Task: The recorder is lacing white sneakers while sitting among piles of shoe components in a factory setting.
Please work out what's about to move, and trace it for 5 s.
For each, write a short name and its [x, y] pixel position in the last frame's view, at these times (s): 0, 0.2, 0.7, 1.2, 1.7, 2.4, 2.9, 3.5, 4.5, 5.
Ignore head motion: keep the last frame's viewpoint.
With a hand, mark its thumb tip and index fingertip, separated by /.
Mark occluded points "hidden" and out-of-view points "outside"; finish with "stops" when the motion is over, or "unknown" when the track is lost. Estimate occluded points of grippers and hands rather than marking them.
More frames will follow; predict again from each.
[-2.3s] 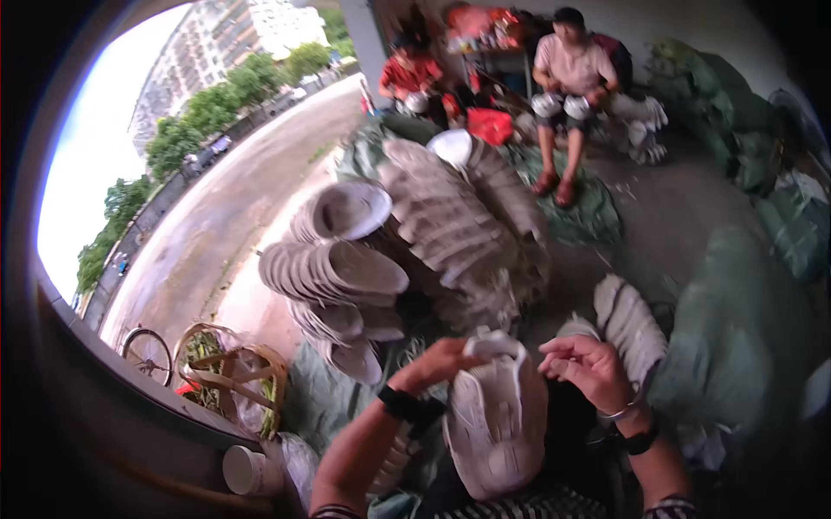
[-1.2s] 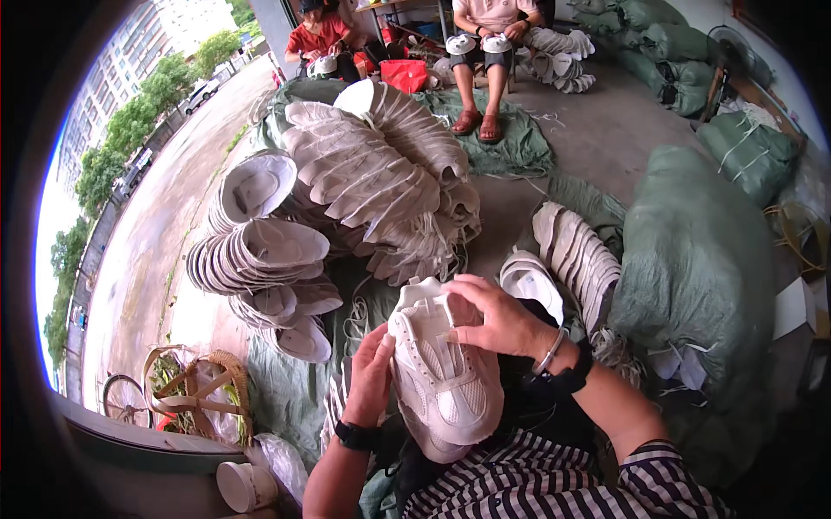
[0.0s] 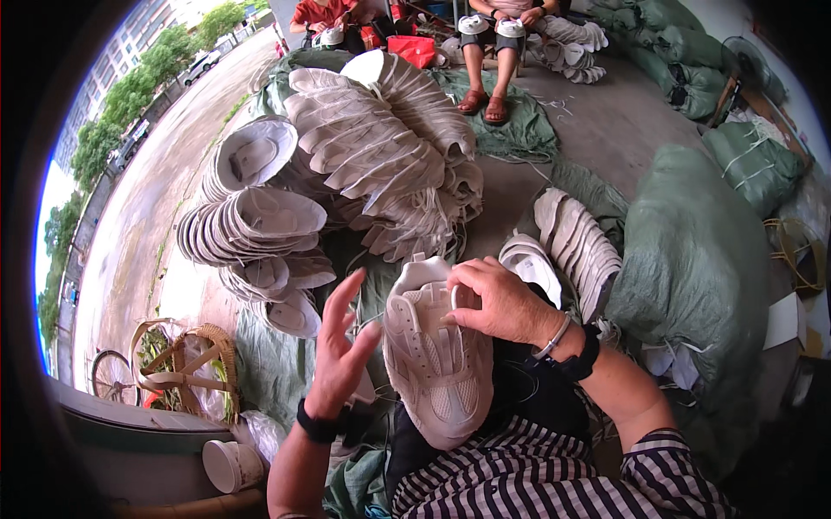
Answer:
white sneaker upper: [439, 353] [442, 361] [445, 364] [453, 365] [453, 363] [459, 352] [445, 355] [454, 362] [418, 347] [403, 346]
left hand: [375, 323]/[359, 283] [439, 333]/[415, 285] [454, 356]/[425, 299] [459, 353]/[437, 286] [458, 347]/[435, 281] [440, 457]/[430, 406] [420, 366]/[398, 310] [453, 353]/[445, 305] [435, 443]/[447, 409] [423, 441]/[440, 412]
right hand: [450, 318]/[456, 288] [451, 316]/[450, 285] [477, 326]/[469, 305] [497, 334]/[491, 307] [499, 333]/[493, 308] [621, 516]/outside [501, 415]/[479, 379] [477, 371]/[466, 329] [590, 354]/[587, 356] [547, 402]/[555, 388]

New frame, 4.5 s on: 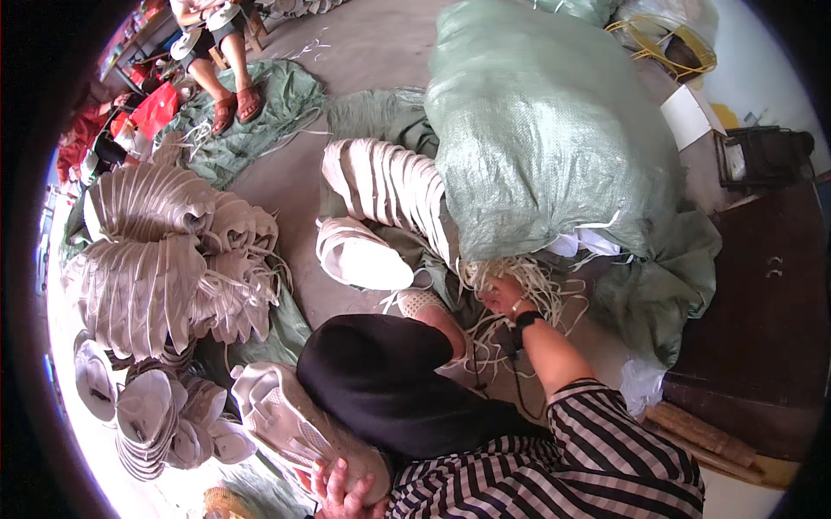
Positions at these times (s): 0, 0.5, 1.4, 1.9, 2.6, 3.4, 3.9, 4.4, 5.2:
white sneaker upper: [305, 431] [296, 440] [293, 443] [294, 448] [296, 451] [318, 428] [304, 449] stops
flat white shoelace: hidden hidden hidden [383, 312] [368, 328] [306, 312] [345, 513] [376, 415] [214, 496]
left hand: [385, 503]/[366, 475] [377, 504]/[362, 482] [376, 508]/[357, 486] [383, 518]/[365, 490] [378, 513]/[378, 497] [399, 500]/[382, 477] [383, 517]/[345, 495] [317, 505]/[315, 506] [139, 506]/[126, 478]
right hand: [485, 278]/[483, 279] [477, 345]/[475, 327] [533, 311]/[543, 303] [465, 325]/[466, 324] [443, 315]/[446, 311] [420, 213]/[389, 227] [365, 465]/[379, 471] [565, 106]/[565, 111] unknown

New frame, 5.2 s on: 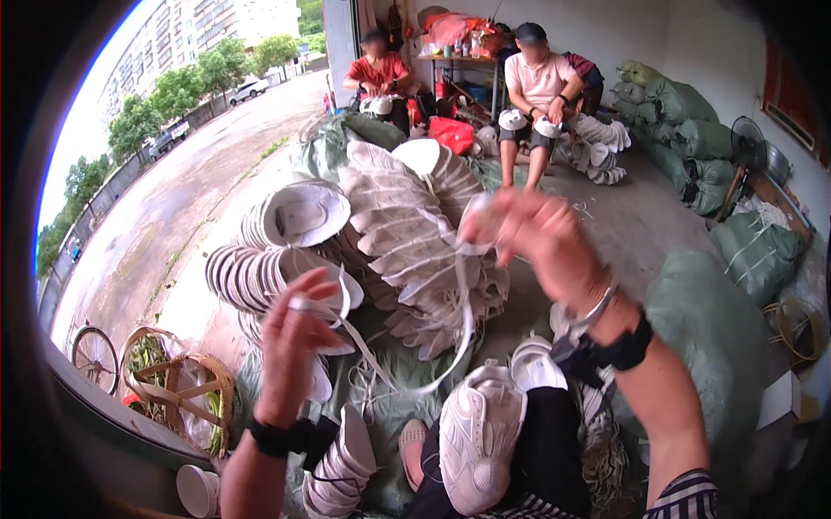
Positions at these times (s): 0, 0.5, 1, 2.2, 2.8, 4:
white sneaker upper: [480, 435] [480, 435] [480, 435] [471, 400] [474, 413] [495, 390]
flat white shoelace: [413, 392] [436, 383] [278, 253] [287, 246] stops
left hand: [310, 305]/[328, 284] [399, 373]/[398, 371] [281, 282]/[259, 268] [472, 394]/[483, 377] [490, 396]/[479, 382] [501, 377]/[492, 359]
right hand: [495, 224]/[477, 221] [503, 361]/[496, 363] unknown

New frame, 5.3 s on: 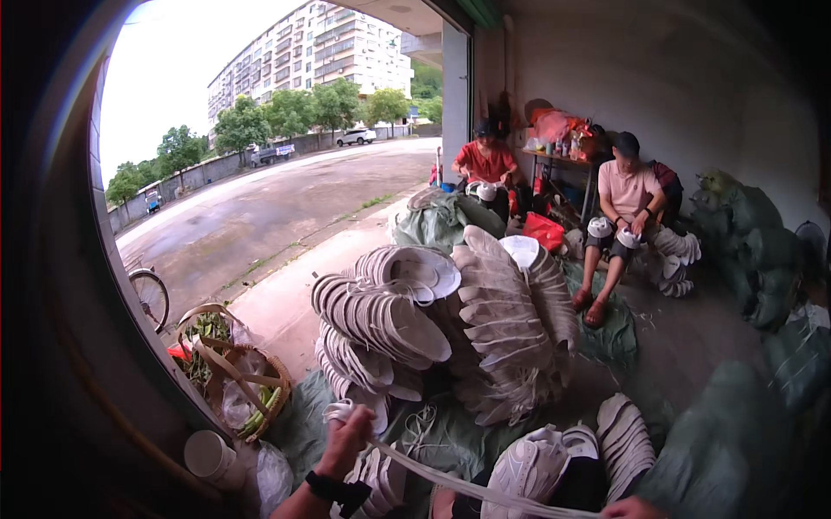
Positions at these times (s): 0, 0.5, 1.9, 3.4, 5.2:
flat white shoelace: [467, 487] [511, 509] [581, 502] outside [547, 455]
bunch of white shoelaces: [467, 490] [510, 514] outside outside outside
left hand: [364, 407]/[374, 419] [301, 430]/[303, 439] [478, 489]/[479, 492] [516, 518]/[517, 511] [517, 503]/[515, 448]
right hand: outside [715, 478]/[705, 481] [660, 475]/[662, 469] outside [553, 461]/[546, 459]

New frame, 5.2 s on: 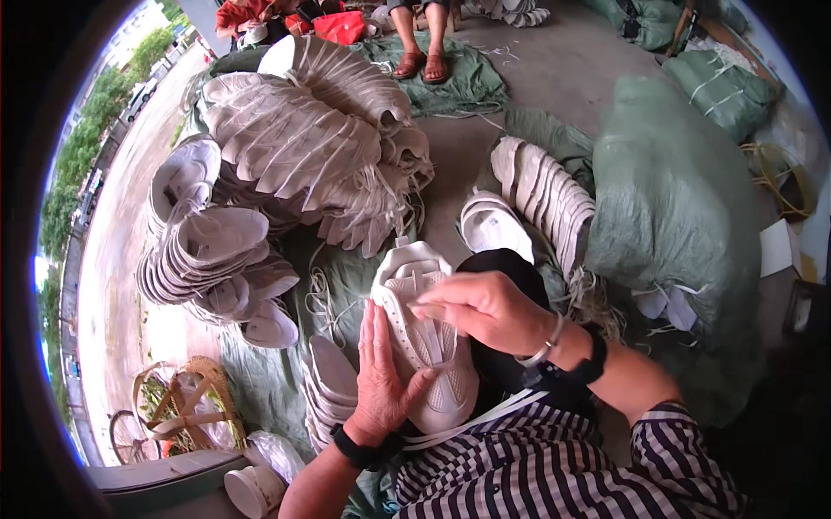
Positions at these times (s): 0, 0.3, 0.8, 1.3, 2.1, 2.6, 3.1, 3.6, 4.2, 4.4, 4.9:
white sneaker upper: [426, 340] [427, 341] [428, 341] [429, 338] [429, 323] [435, 306] [431, 305] [426, 308] [427, 320] stops
flat white shoelace: [422, 306] [458, 357] [454, 361] [445, 361] [454, 356] [456, 345] [453, 348] [441, 344] [423, 388] [436, 385] [433, 385]
left hand: [439, 372]/[382, 310] [429, 366]/[380, 308] [421, 367]/[379, 308] [428, 365]/[380, 309] [425, 372]/[434, 362] [438, 360]/[437, 350] [435, 364]/[426, 354] [421, 360]/[410, 359] [210, 361]/[229, 363] [172, 373]/[180, 363] [155, 413]/[154, 406]
right hand: [436, 312]/[426, 310] [470, 355]/[469, 354] [465, 355]/[467, 353] [450, 357]/[454, 353] [460, 352]/[461, 345] [461, 347]/[460, 338] [471, 344]/[474, 335] [464, 343]/[469, 334] [522, 381]/[514, 392] [597, 313]/[586, 328] [758, 255]/[754, 239]

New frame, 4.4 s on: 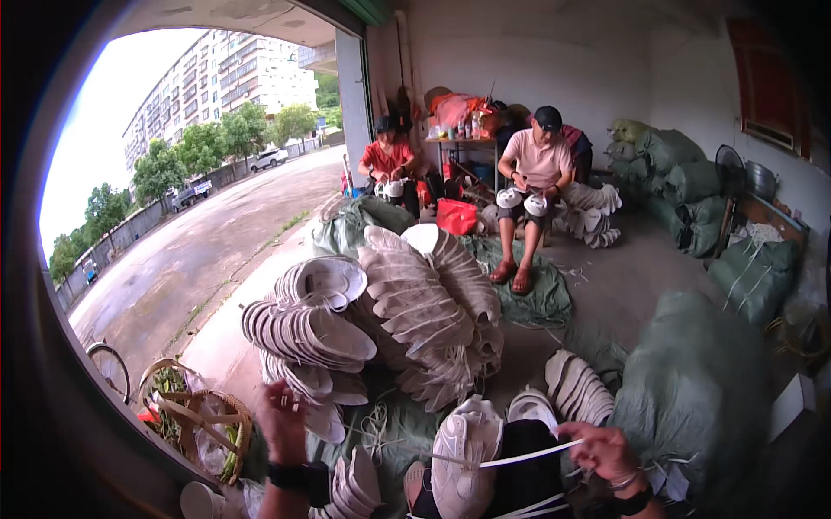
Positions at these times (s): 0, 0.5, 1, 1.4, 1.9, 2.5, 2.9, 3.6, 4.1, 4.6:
white sneaker upper: [466, 457] [466, 457] [466, 457] [466, 457] [462, 448] [464, 456] [478, 453] [490, 433] [493, 431] [491, 438]
flat white shoelace: [478, 465] [473, 469] [476, 467] [478, 468] [492, 478] [491, 470] [503, 492] hidden hidden hidden
left hand: [265, 383]/[279, 382] [189, 390]/[194, 386] [201, 424]/[207, 425] [281, 434]/[286, 440] [485, 453]/[487, 444] [485, 471]/[487, 466] [497, 479]/[490, 474] [504, 475]/[497, 465] [505, 469]/[500, 464] [505, 475]/[497, 475]
right hand: [586, 445]/[578, 453] [749, 414]/[746, 403] [726, 451]/[724, 445] [643, 462]/[642, 456] [506, 471]/[504, 469] [500, 472]/[502, 471] [507, 481]/[507, 487] [512, 473]/[507, 481] [515, 469]/[515, 474] [509, 477]/[512, 479]

